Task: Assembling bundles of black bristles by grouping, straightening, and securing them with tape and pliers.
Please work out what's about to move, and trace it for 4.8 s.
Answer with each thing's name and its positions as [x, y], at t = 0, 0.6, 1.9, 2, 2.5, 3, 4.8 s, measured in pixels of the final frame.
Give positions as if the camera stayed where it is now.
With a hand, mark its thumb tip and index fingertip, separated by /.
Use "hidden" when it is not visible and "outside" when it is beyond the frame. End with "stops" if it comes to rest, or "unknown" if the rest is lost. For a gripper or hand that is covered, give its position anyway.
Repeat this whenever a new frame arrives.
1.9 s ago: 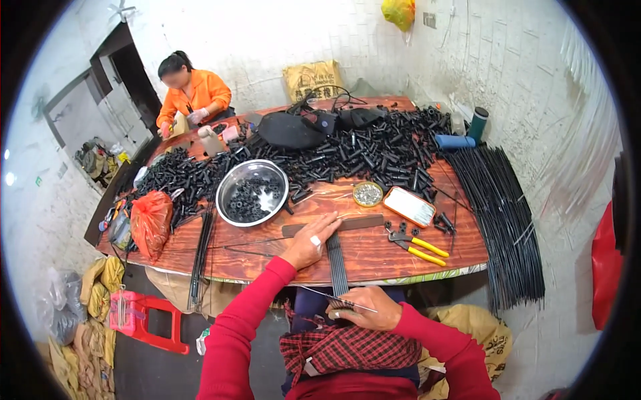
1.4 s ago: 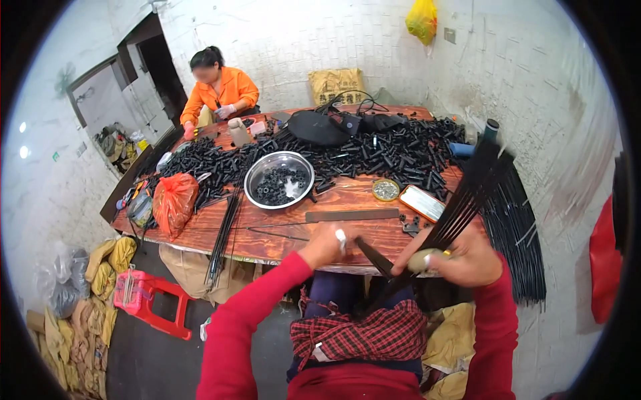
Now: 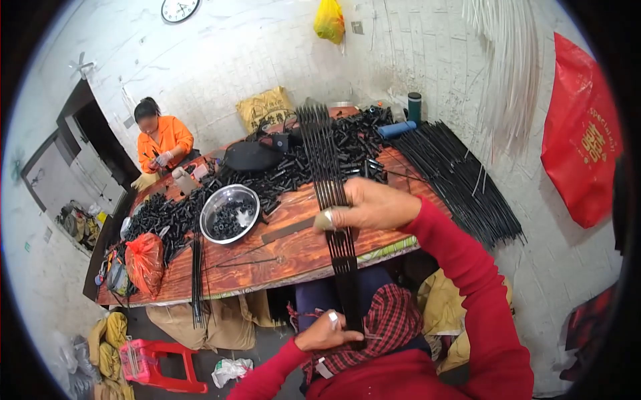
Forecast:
bundle of thin black rods: [337, 225] [340, 230] [341, 263] [340, 265] [351, 324] [352, 330] [315, 270]
left hand: [361, 337]/[338, 334] [368, 332]/[365, 326] [348, 321]/[351, 313] [338, 320]/[339, 315] [331, 351]/[339, 351] [329, 354]/[332, 352] [244, 224]/[263, 218]
right hand: [322, 222]/[322, 228] [325, 211]/[325, 216] [352, 194]/[372, 194] [348, 207]/[367, 211] [353, 332]/[363, 326] [350, 333]/[367, 331] [263, 249]/[269, 257]

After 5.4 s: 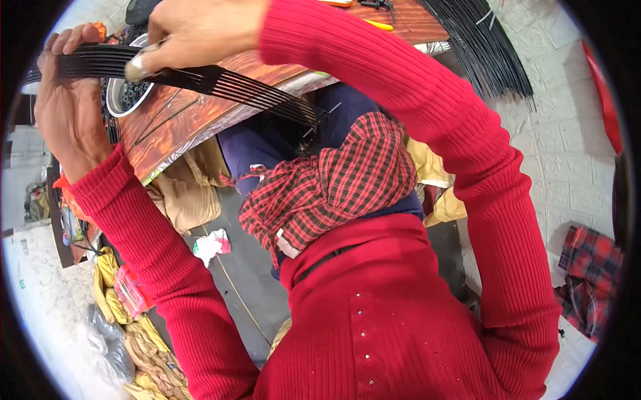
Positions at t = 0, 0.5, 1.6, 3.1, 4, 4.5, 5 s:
bundle of thin black rods: [185, 77] [209, 57] [261, 71] [268, 63] [268, 71] [268, 83] [261, 63]
right hand: [138, 71]/[166, 47] [295, 192]/[301, 176] [306, 251]/[316, 246] [259, 38]/[257, 53] [285, 39]/[276, 41] [292, 45]/[291, 47] [242, 37]/[241, 38]

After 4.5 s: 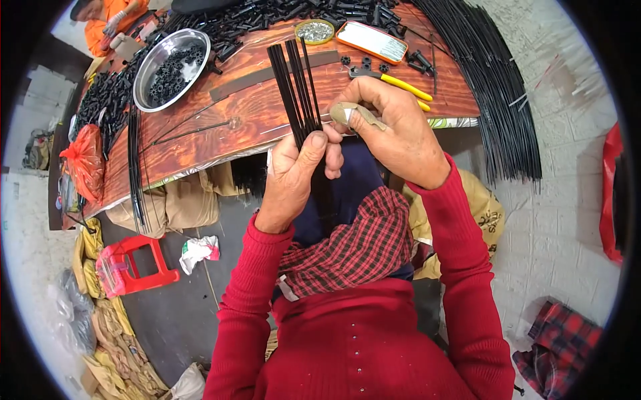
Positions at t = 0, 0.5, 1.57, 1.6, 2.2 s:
bundle of thin black rods: [311, 142] [308, 119] [340, 291] [338, 291] [337, 266]
left hand: [318, 133]/[338, 136] [317, 119]/[336, 122] [331, 153]/[348, 157] [336, 158]/[351, 162] [314, 158]/[330, 160]
right hand: [342, 110]/[340, 111] [297, 89]/[293, 85] [419, 378]/[386, 375] [423, 383]/[387, 379] [325, 241]/[323, 237]

